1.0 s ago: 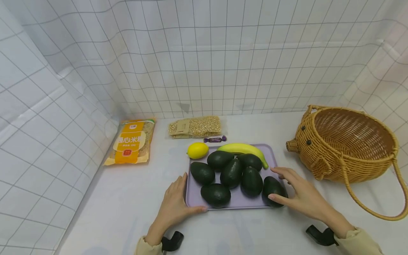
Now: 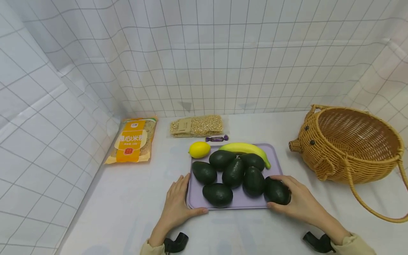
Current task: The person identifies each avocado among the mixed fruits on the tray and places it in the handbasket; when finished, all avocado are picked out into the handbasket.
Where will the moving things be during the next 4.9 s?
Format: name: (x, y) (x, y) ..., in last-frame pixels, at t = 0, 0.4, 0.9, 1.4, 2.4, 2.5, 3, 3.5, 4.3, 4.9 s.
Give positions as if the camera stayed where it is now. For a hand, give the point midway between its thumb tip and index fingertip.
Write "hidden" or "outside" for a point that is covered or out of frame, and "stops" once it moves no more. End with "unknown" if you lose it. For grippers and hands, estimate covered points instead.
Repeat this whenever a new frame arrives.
dark green avocado: (277, 191) (283, 189) (293, 176) (316, 152) (364, 124) (366, 124) (366, 126) (362, 128) (359, 143) (356, 157)
right hand: (262, 190) (269, 187) (284, 175) (309, 151) (362, 117) (362, 117) (360, 120) (353, 122) (317, 142) (262, 168)

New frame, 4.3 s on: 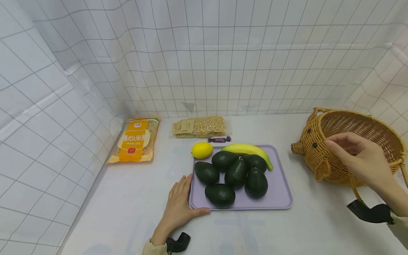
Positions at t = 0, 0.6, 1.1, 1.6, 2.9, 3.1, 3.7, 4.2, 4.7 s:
dark green avocado: (361, 145) (358, 159) stops
dark green avocado: (256, 183) (256, 183) (256, 183) (256, 182) (272, 169) (277, 164) (304, 148) (337, 137) (356, 133)
right hand: (320, 144) (264, 169) (252, 177) (249, 181) (265, 168) (271, 163) (299, 148) (332, 136) (354, 130)

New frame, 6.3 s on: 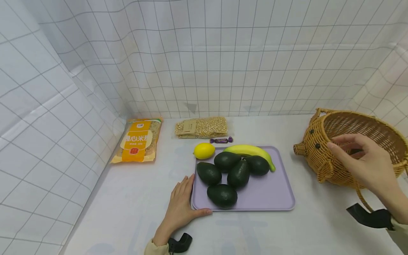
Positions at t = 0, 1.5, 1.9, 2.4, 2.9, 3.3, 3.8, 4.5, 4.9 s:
dark green avocado: (257, 165) (258, 166) (259, 169) (265, 176) (273, 175) (279, 166) (295, 151) (333, 135) (355, 129)
right hand: (325, 144) (246, 168) (249, 170) (253, 178) (263, 175) (269, 166) (287, 152) (324, 136) (346, 127)

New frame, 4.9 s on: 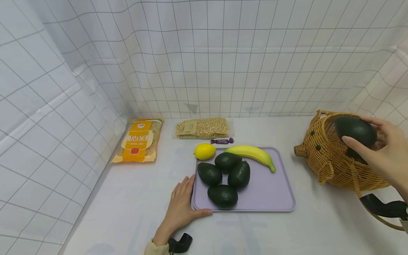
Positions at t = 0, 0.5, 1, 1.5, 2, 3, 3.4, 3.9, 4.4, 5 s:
dark green avocado: (355, 131) (364, 133) (366, 134) (354, 142) (341, 150) stops
dark green avocado: (239, 175) (239, 175) (239, 175) (239, 175) (239, 175) (239, 175) (239, 175) (239, 175) (243, 177) (253, 172)
right hand: (346, 129) (356, 130) (357, 131) (339, 141) (292, 157) (240, 167) (234, 170) (234, 171) (238, 172) (248, 168)

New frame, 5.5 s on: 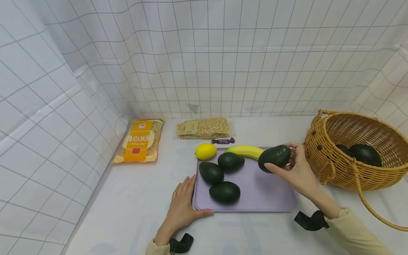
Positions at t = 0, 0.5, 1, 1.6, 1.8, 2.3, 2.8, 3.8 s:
dark green avocado: (274, 158) (300, 144) (340, 134) (364, 135) (367, 135) (364, 153) stops
right hand: (270, 155) (296, 142) (335, 131) (361, 129) (365, 129) (357, 136) (312, 153) (231, 180)

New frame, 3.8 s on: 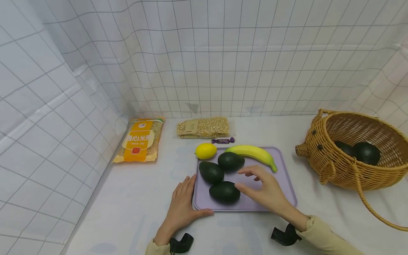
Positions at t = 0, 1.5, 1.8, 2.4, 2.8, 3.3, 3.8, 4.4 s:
dark green avocado: (225, 192) (228, 193) (230, 194) (238, 188) (246, 181) (259, 168) (282, 154) (330, 134)
right hand: (231, 180) (217, 193) (219, 193) (228, 188) (236, 180) (251, 167) (274, 154) (321, 134)

